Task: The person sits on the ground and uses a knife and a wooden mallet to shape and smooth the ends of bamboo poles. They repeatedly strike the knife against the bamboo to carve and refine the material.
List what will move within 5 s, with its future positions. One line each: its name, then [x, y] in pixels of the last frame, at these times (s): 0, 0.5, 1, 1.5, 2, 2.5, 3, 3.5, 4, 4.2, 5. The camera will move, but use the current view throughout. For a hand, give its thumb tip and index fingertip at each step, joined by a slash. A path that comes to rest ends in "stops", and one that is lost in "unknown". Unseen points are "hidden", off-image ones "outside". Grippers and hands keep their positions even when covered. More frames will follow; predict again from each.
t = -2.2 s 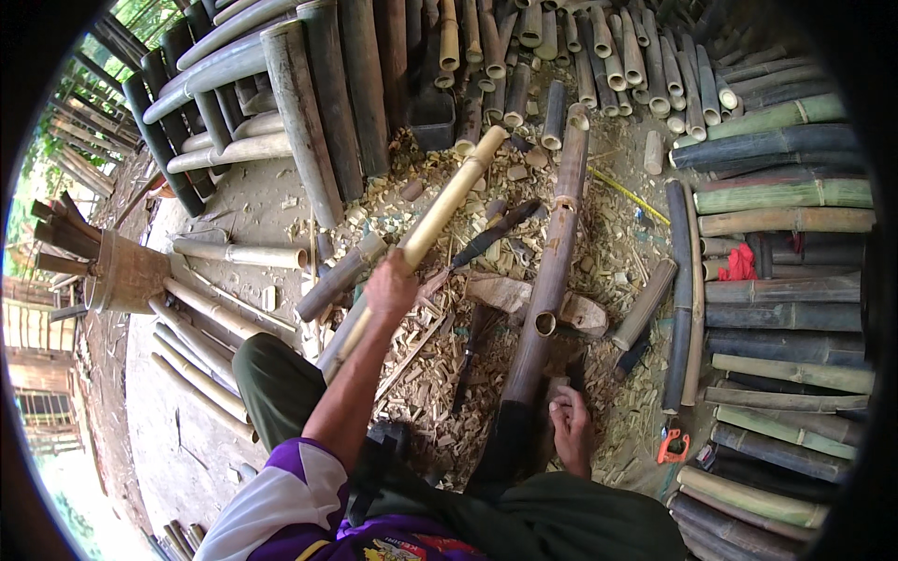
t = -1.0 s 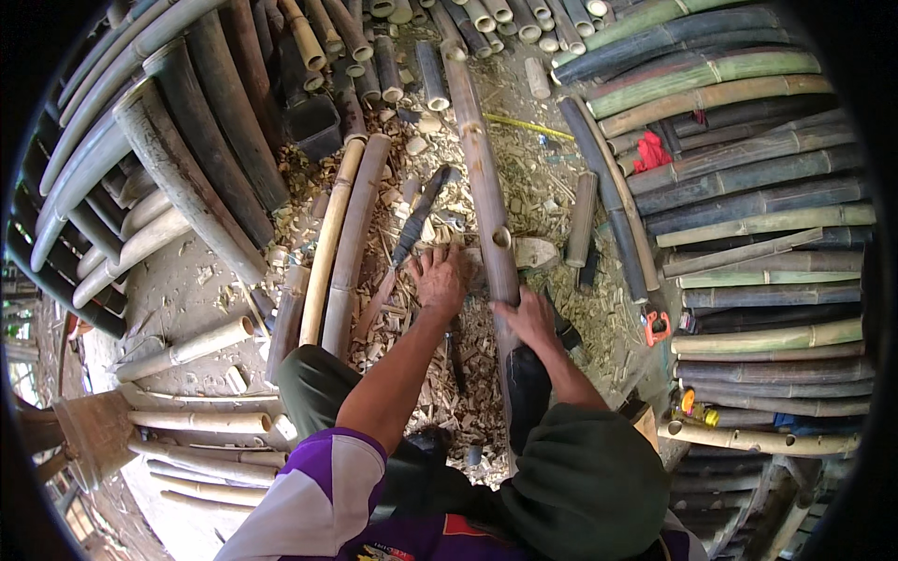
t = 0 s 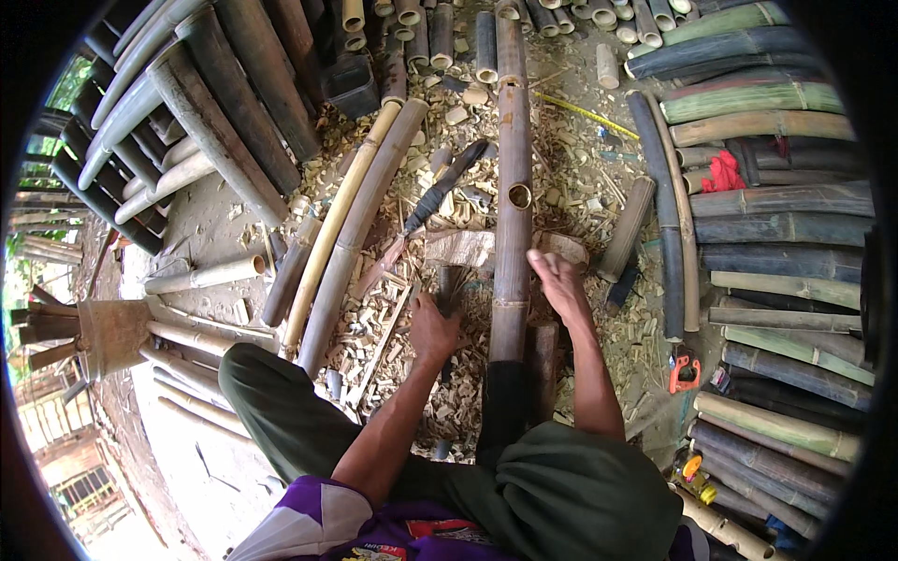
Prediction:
chisel with a wooden handle: [446, 311] [429, 293] [324, 40] [349, 57] [563, 306] [547, 269] [497, 239] [499, 221] [503, 186] [513, 193] [527, 231]
left hand: [452, 310]/[431, 297] [435, 287]/[429, 283] [348, 45]/[334, 38] [390, 53]/[375, 58] [580, 325]/[599, 303] [548, 279]/[559, 250] [509, 244]/[508, 234] [510, 214]/[511, 203] [521, 152]/[516, 148] [541, 163]/[543, 161] [580, 221]/[559, 241]
right hand: [529, 257]/[538, 270] [509, 333]/[513, 329] [512, 351]/[518, 344] [526, 350]/[531, 345] [571, 313]/[541, 314] [533, 354]/[551, 336] [487, 303]/[526, 277] [491, 305]/[529, 274] [541, 401]/[567, 377] [542, 404]/[572, 383] [545, 406]/[578, 376]

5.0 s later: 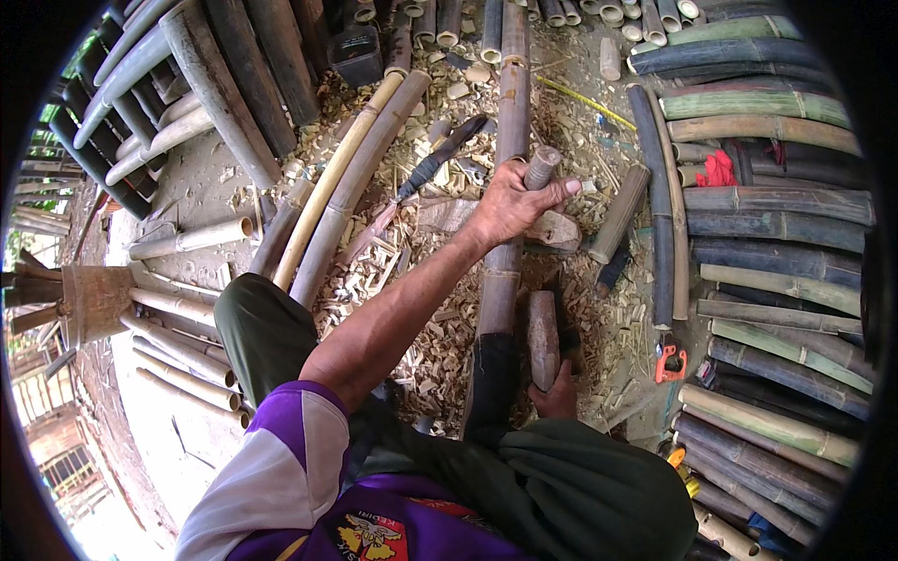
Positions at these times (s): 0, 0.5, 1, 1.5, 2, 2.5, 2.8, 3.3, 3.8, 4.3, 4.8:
chisel with a wooden handle: [528, 189] [531, 193] [535, 197] [527, 195] [530, 182] [532, 181] [523, 191] [537, 197] [533, 172] [555, 197] [551, 207]
thick wooden club mallet: [543, 341] [542, 340] [545, 340] [725, 151] [755, 23] [691, 12] [638, 91] [673, 146] [569, 86] [591, 96] [697, 174]
left hand: [580, 188]/[558, 209] [582, 196]/[562, 214] [581, 202]/[560, 221] [573, 198]/[553, 213] [575, 177]/[552, 193] [571, 178]/[556, 194] [559, 182]/[546, 193] [581, 195]/[561, 216] [568, 173]/[548, 192] [583, 199]/[568, 209] [592, 216]/[576, 228]
right hand: [530, 387]/[564, 359] [530, 387]/[564, 358] [528, 386]/[560, 359] [671, 256]/[715, 197] [662, 59]/[692, 14] [628, 79]/[657, 35] [643, 190]/[656, 119] [672, 258]/[681, 187] [613, 171]/[625, 122] [616, 179]/[625, 133] [684, 276]/[695, 222]

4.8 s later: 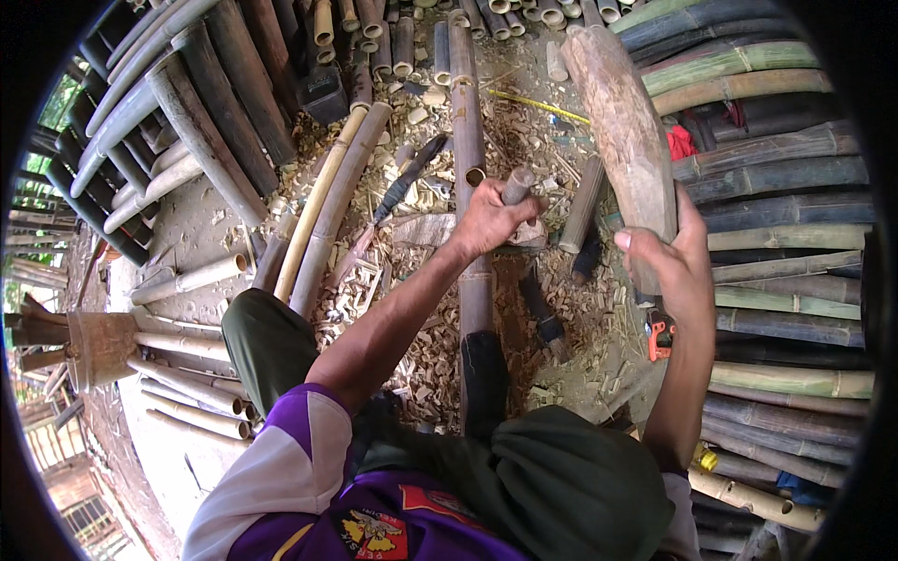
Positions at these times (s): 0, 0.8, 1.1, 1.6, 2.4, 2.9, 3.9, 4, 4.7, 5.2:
chisel with a wooden handle: [507, 203] [516, 204] [539, 268] [503, 323] [519, 295] [529, 292] [517, 320] [518, 319] [530, 295] [508, 297]
thick wooden club mallet: [624, 140] [583, 108] [644, 274] [602, 330] [574, 292] [619, 310] [597, 325] [597, 325] [609, 298] [549, 314]
left hand: [545, 204]/[533, 219] [547, 212]/[542, 213] [536, 284]/[556, 265] [499, 358]/[519, 341] [542, 311]/[539, 294] [536, 319]/[536, 303] [515, 351]/[529, 330] [517, 350]/[529, 329] [545, 315]/[542, 303] [517, 293]/[522, 284]
right hand: [627, 233]/[635, 185] [601, 188]/[615, 140] [616, 333]/[619, 303] [576, 381]/[578, 377] [594, 372]/[633, 348] [568, 386]/[607, 355] [550, 385]/[592, 352] [549, 386]/[591, 353] [570, 357]/[600, 334] [556, 369]/[572, 353]

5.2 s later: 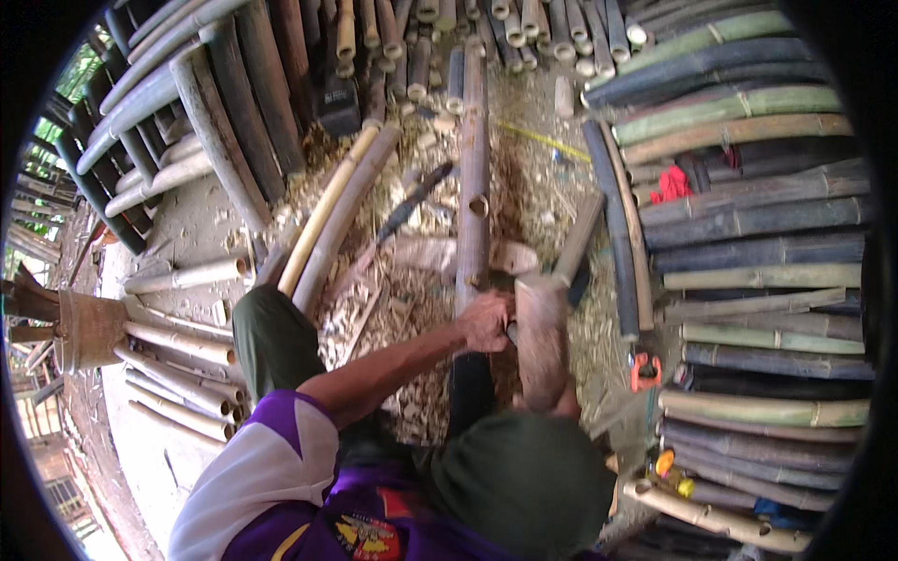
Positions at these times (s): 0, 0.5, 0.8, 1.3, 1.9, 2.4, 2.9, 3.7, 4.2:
chisel with a wooden handle: [505, 323] [513, 352] [511, 352] [525, 339] [502, 216] [520, 230] [532, 233] [532, 245] [475, 204]
thick wooden club mallet: [542, 341] [616, 367] [601, 371] [638, 372] [686, 348] [651, 322] [595, 187] [675, 182] [647, 262]
left hand: [515, 319]/[520, 311] [508, 381]/[530, 360] [504, 381]/[523, 361] [523, 359]/[533, 340] [538, 217]/[528, 226] [554, 236]/[545, 240] [557, 240]/[546, 237] [559, 257]/[549, 257] [496, 169]/[494, 187]
right hand: [545, 393]/[560, 378] [573, 411]/[597, 388] [564, 416]/[589, 390] [590, 420]/[619, 398] [617, 387]/[636, 371] [605, 375]/[632, 347] [610, 246]/[631, 208] [615, 252]/[645, 222] [621, 318]/[632, 292]

